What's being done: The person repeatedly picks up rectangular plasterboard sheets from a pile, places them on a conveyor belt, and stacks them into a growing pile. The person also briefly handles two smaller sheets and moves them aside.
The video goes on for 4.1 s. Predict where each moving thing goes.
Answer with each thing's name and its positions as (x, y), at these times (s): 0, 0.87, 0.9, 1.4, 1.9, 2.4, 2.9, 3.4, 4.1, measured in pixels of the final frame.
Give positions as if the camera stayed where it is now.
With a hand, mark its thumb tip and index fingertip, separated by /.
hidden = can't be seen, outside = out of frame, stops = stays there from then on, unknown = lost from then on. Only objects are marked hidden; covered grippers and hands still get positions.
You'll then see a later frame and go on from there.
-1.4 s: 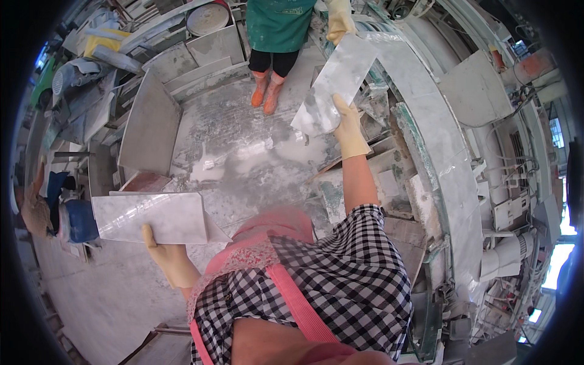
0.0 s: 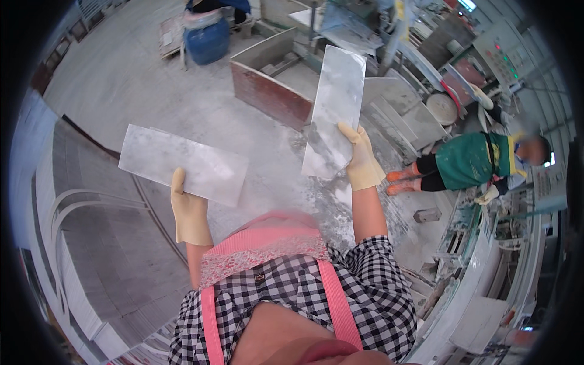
stack of grey marble tiles: (184, 165) (96, 207) (95, 219) (86, 219) (81, 259) (45, 252) outside outside outside
marble tile with dark patch: (335, 111) (107, 112) (98, 133) (62, 204) (69, 254) (44, 248) outside outside outside
left hand: (183, 168)/(189, 157) (91, 216)/(99, 191) (90, 222)/(97, 195) (70, 247)/(80, 203) (75, 280)/(69, 248) (48, 276)/(42, 246) outside outside outside
right hand: (340, 123)/(334, 114) (123, 106)/(120, 111) (113, 121)/(110, 126) (69, 202)/(79, 203) (68, 253)/(60, 236) (48, 156)/(49, 151) (312, 184)/(316, 181) (290, 190)/(291, 189) (336, 213)/(333, 200)

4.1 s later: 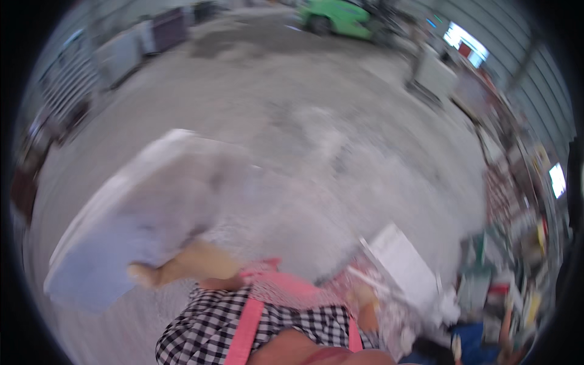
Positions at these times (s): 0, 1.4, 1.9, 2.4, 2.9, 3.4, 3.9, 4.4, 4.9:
stack of grey marble tiles: (146, 205) (416, 87) (434, 84) (447, 81) (463, 83) (467, 89) (474, 109) (476, 125) (478, 133)
marble tile with dark patch: (153, 219) (416, 86) (434, 83) (446, 81) (463, 83) (467, 89) (474, 108) (476, 126) (479, 134)
left hand: (138, 254)/(138, 207) (420, 83)/(403, 81) (435, 80)/(427, 81) (448, 79)/(441, 76) (464, 81)/(459, 80) (468, 86)/(465, 85) (473, 106)/(474, 108) (476, 126)/(475, 125) (478, 133)/(479, 134)
right hand: (349, 286)/(352, 276) (457, 209)/(456, 213) (439, 255)/(437, 261) (473, 143)/(474, 146) (472, 183)/(471, 187) (501, 121)/(501, 123) (508, 126)/(510, 126) (509, 122)/(511, 125) (510, 128)/(516, 127)

